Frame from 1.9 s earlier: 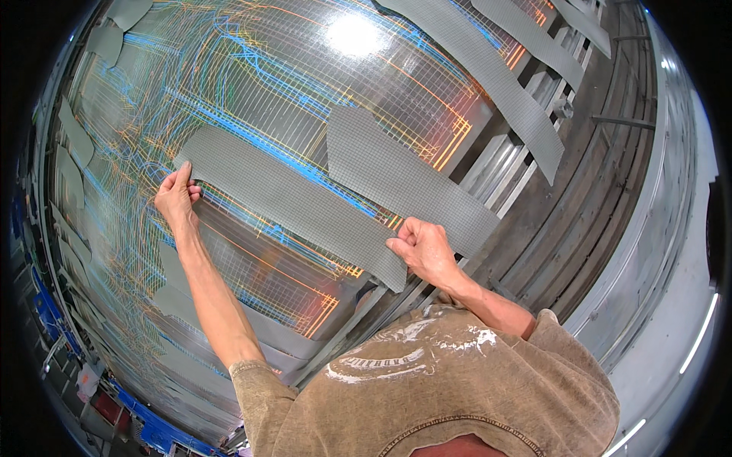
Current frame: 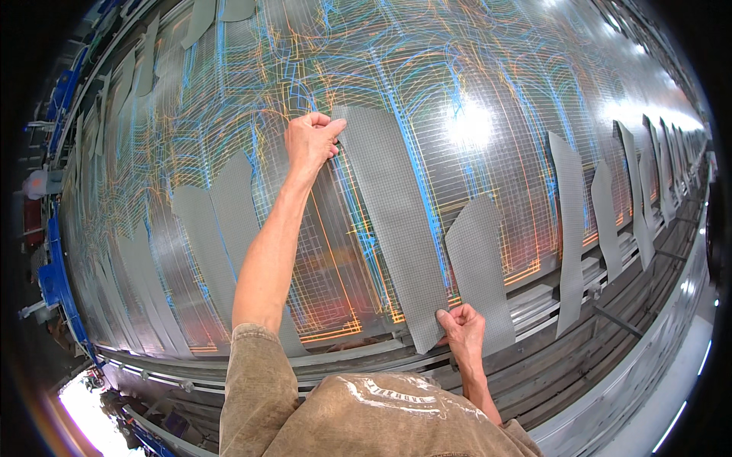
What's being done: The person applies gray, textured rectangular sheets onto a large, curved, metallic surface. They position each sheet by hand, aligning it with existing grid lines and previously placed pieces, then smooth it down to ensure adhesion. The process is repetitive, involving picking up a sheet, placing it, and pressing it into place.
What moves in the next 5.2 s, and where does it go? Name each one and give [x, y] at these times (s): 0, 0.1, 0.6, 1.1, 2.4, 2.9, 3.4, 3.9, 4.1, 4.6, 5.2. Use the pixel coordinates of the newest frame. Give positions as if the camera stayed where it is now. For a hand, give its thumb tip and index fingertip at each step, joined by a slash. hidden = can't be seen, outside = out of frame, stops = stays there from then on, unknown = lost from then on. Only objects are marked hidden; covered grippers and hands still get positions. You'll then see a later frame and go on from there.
left hand: [342, 122]/[335, 129] [343, 121]/[335, 128] [343, 121]/[335, 128] [344, 122]/[333, 127] [341, 123]/[331, 128] [343, 127]/[326, 120] [395, 164]/[387, 127] [398, 151]/[389, 112] [414, 190]/[405, 146] [419, 288]/[428, 245] [410, 315]/[431, 290]
right hand: [441, 311]/[447, 319] [441, 311]/[447, 319] [440, 311]/[447, 319] [439, 313]/[446, 320] [439, 314]/[444, 322] [439, 313]/[446, 322] [437, 311]/[444, 321] [437, 311]/[445, 320] [438, 309]/[444, 318] [433, 306]/[441, 312] [431, 304]/[441, 305]

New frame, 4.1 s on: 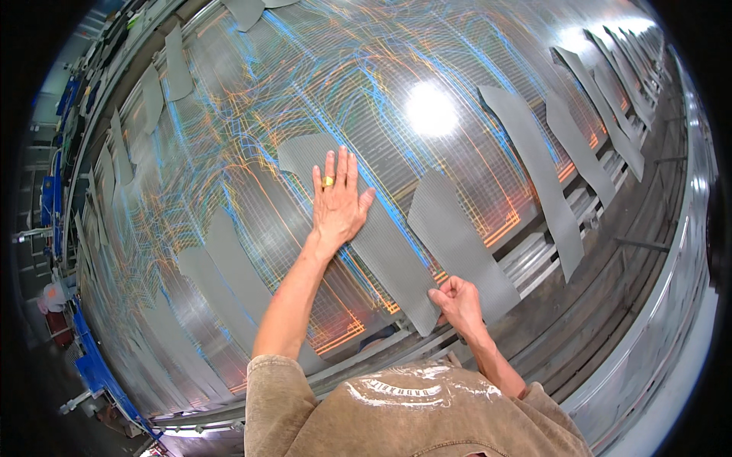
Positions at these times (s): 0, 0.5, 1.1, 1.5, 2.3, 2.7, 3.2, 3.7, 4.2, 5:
gray textured sheet with pointed end: [457, 242] [457, 242] [457, 242] [457, 242] [457, 242] [457, 242] [454, 247] [464, 252] [465, 260] [399, 185]
left hand: [373, 189]/[351, 154] [411, 276]/[402, 234] [412, 304]/[421, 275] [410, 297]/[423, 271] [413, 299]/[438, 283] [415, 301]/[430, 283] [369, 211]/[337, 187] [355, 193]/[330, 186] [434, 235]/[439, 233] [339, 110]/[335, 113]
right hand: [434, 290]/[443, 298] [429, 289]/[439, 293] [427, 287]/[437, 286] [424, 306]/[431, 297] [504, 297]/[515, 282] [499, 297]/[516, 279] [504, 296]/[511, 277] [514, 300]/[516, 297] [515, 294]/[514, 290] [456, 234]/[456, 224]

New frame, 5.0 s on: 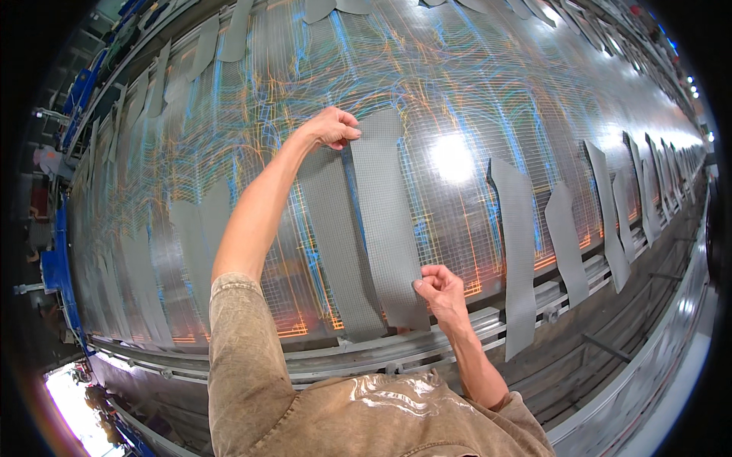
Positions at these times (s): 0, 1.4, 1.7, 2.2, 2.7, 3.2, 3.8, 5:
gray textured sheet with pointed end: [387, 219] [395, 232] [394, 230] [393, 230] [394, 230] [389, 230] stops
left hand: [360, 134]/[355, 135] [352, 146]/[350, 142] [351, 145]/[349, 143] [350, 146]/[347, 143] stops
right hand: [418, 282]/[422, 273] [424, 299]/[428, 301] [423, 301]/[429, 304] [419, 301]/[428, 307] stops

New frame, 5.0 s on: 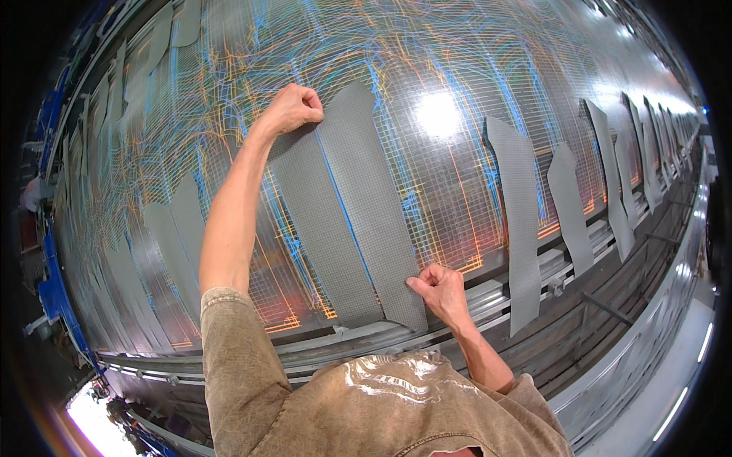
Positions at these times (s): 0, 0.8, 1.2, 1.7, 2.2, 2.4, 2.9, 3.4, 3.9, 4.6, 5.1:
gray textured sheet with pointed end: [372, 203] [374, 211] [365, 199] [371, 199] [375, 206] [375, 208] [376, 213] [375, 206] [377, 219] [374, 207] [374, 205]
left hand: [318, 117]/[313, 116] [381, 203]/[378, 159] [403, 292]/[409, 247] [407, 306]/[414, 270] [382, 312]/[378, 312] [379, 290]/[393, 302] [388, 295]/[380, 315] [391, 295]/[387, 314] [383, 297]/[378, 321] [390, 295]/[388, 313] [392, 297]/[389, 318]
right hand: [410, 282]/[421, 287] [408, 282]/[423, 282] [414, 302]/[428, 300] [418, 303]/[430, 300] [419, 304]/[424, 302] [420, 303]/[422, 301] [424, 307]/[427, 305] [419, 302]/[427, 305] [426, 312]/[431, 312] [419, 302]/[428, 304] [417, 300]/[427, 303]

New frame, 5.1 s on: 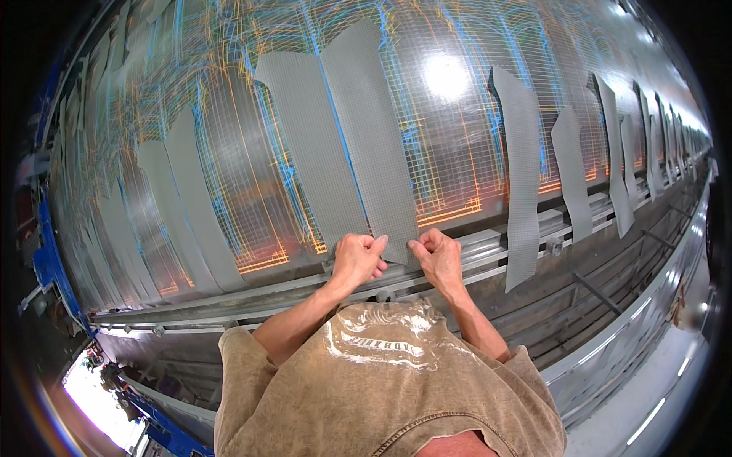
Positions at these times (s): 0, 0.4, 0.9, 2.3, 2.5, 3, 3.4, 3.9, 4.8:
left hand: [386, 237]/[381, 259] [384, 244]/[372, 267] [386, 247]/[374, 264] [328, 187]/[315, 163] [353, 136]/[338, 97] [380, 253]/[382, 209] [364, 189]/[353, 149] [391, 238]/[389, 189] [400, 252]/[408, 217]
right hand: [412, 243]/[422, 247] [414, 244]/[428, 243] [347, 154]/[351, 107] [381, 278]/[364, 239] [376, 270]/[368, 239] [396, 291]/[397, 270] [419, 263]/[427, 246] [415, 259]/[424, 245] unknown

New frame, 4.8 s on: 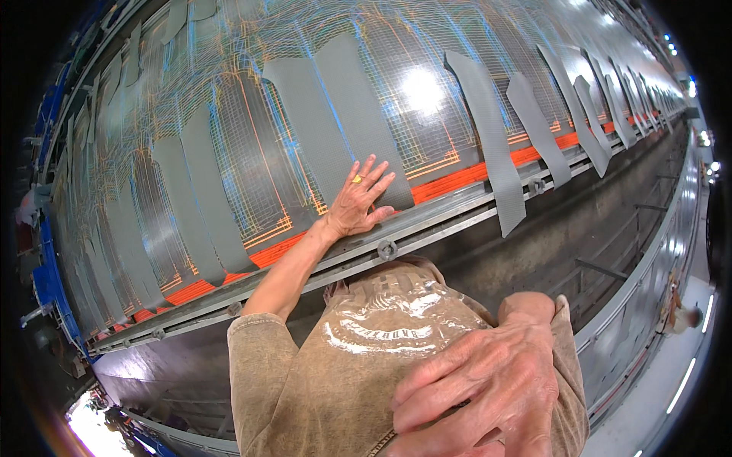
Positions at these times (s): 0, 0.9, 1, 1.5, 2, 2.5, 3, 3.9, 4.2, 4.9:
long gray textured sheet: [492, 135] [476, 135] [477, 140] [484, 131] [458, 108] [440, 95] [444, 100] [441, 101] stops
left hand: [390, 211]/[391, 177] [437, 198]/[433, 194] [450, 185]/[445, 186] [469, 101]/[477, 112] [425, 48]/[421, 50] [401, 29]/[394, 30] stops
right hand: outside [502, 206]/[506, 203] [505, 205]/[505, 205] [536, 185]/[535, 187] [539, 191]/[538, 192] [502, 156]/[499, 158] [504, 156]/[502, 157] [498, 162]/[499, 168] [499, 157]/[503, 163] [498, 158]/[504, 164]

